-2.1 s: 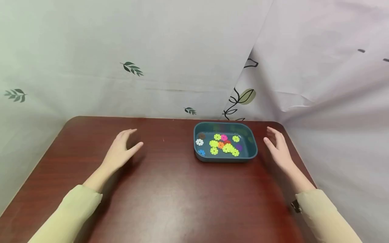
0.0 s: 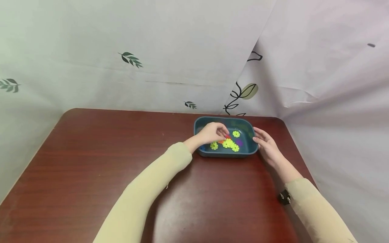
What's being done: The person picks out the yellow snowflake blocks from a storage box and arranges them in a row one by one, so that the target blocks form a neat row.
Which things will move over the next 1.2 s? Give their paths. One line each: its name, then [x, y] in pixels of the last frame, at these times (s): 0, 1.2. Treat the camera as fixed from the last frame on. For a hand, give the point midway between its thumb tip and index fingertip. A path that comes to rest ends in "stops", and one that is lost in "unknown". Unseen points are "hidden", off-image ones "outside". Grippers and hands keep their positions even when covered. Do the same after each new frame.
left hand: [225, 138] [226, 147]

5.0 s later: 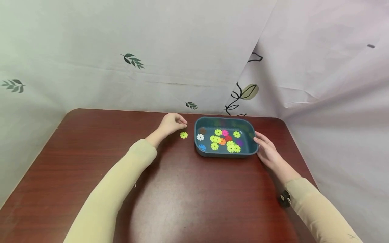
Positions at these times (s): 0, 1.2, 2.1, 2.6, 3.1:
left hand: [183, 125] [216, 139] [215, 149] stops

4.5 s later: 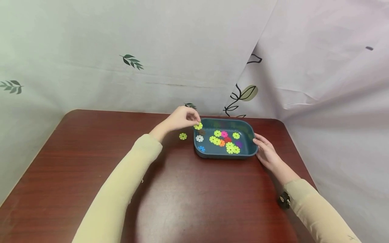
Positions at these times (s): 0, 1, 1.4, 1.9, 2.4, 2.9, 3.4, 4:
yellow snowflake block: [198, 126] [176, 134] stops
left hand: [196, 123] [172, 131] [171, 133] [171, 133] [171, 131] [180, 121] [198, 121] [214, 130]

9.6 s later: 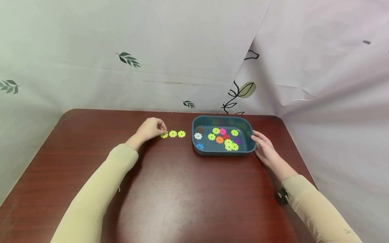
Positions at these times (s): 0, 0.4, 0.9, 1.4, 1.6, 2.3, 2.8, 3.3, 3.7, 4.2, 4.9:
left hand: [162, 132] [163, 133] [162, 131] [167, 122] [174, 118] [203, 120] [213, 127] [213, 135] [213, 136] stops

